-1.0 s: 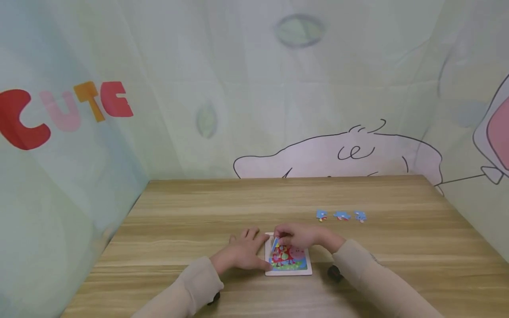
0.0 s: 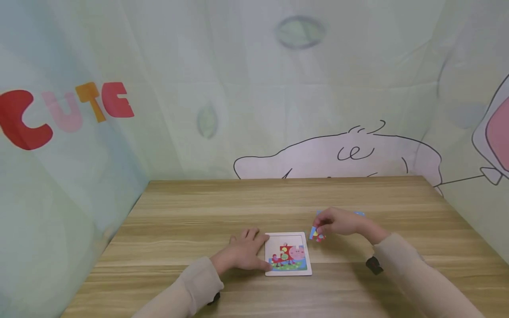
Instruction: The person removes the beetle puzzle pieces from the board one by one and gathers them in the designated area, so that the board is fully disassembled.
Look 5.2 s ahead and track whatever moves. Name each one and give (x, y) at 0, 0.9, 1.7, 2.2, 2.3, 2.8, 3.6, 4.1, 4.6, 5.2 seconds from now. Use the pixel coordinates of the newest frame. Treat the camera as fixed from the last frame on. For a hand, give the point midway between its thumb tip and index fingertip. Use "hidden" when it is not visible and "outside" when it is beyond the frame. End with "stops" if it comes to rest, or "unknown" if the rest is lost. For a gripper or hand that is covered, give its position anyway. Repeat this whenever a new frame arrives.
blue and red puzzle piece: (317, 235) (326, 239) stops
right hand: (305, 231) (313, 234) (311, 232) (290, 234) (286, 237) (276, 249) (277, 253) (278, 253) (276, 252) (277, 247)

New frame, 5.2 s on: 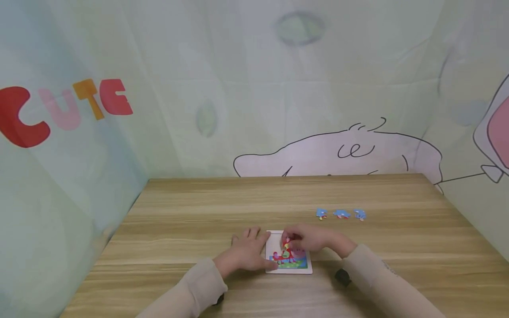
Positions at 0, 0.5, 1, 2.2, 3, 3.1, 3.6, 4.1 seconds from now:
red spotted puzzle piece: (288, 247) (289, 246) (307, 235) (350, 233) stops
right hand: (277, 245) (278, 242) (296, 230) (336, 227) (334, 230) (334, 230) (334, 229) (331, 223)

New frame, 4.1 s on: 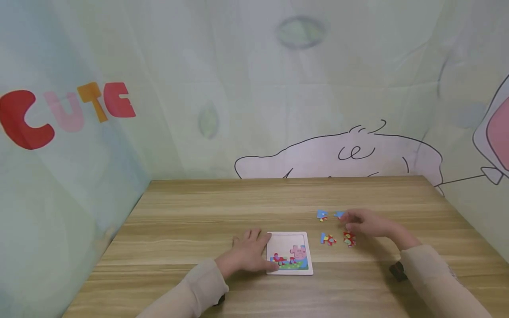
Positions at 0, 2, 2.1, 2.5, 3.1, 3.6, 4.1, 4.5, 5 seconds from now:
pink puzzle piece: (299, 252) (299, 251) (299, 251) (298, 251) (299, 250) (299, 249) (299, 251) (300, 250) (320, 243)
right hand: (331, 225) (287, 248) (286, 249) (287, 251) (288, 251) (288, 249) (290, 246) (293, 244) (310, 237)

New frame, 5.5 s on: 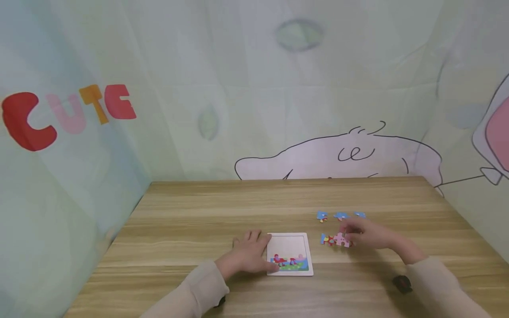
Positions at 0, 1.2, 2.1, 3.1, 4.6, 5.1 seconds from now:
pink puzzle piece: (341, 239) (369, 237) stops
right hand: (331, 234) (356, 233) (356, 235) (331, 223) (269, 260) (269, 262)

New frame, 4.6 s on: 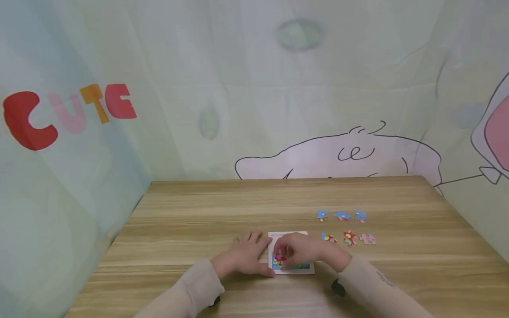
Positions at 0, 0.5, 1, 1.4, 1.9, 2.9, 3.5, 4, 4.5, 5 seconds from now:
blue, green and red corner puzzle piece: (278, 261) (278, 261) (278, 260) (278, 261) (278, 260) (278, 259) (280, 257) (290, 257) (314, 256) (329, 261)
right hand: (270, 259) (270, 261) (270, 261) (270, 262) (271, 261) (270, 260) (270, 253) (281, 248) (304, 247) (317, 252)

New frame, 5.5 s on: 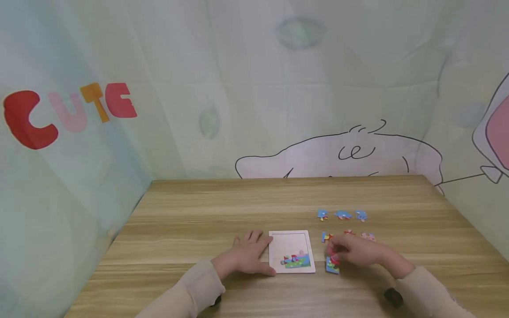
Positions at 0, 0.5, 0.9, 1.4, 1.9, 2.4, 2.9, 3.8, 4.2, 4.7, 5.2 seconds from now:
right hand: (320, 255) (320, 257) (320, 256) (317, 250) (302, 248) (289, 251) (281, 256) (281, 261) stops

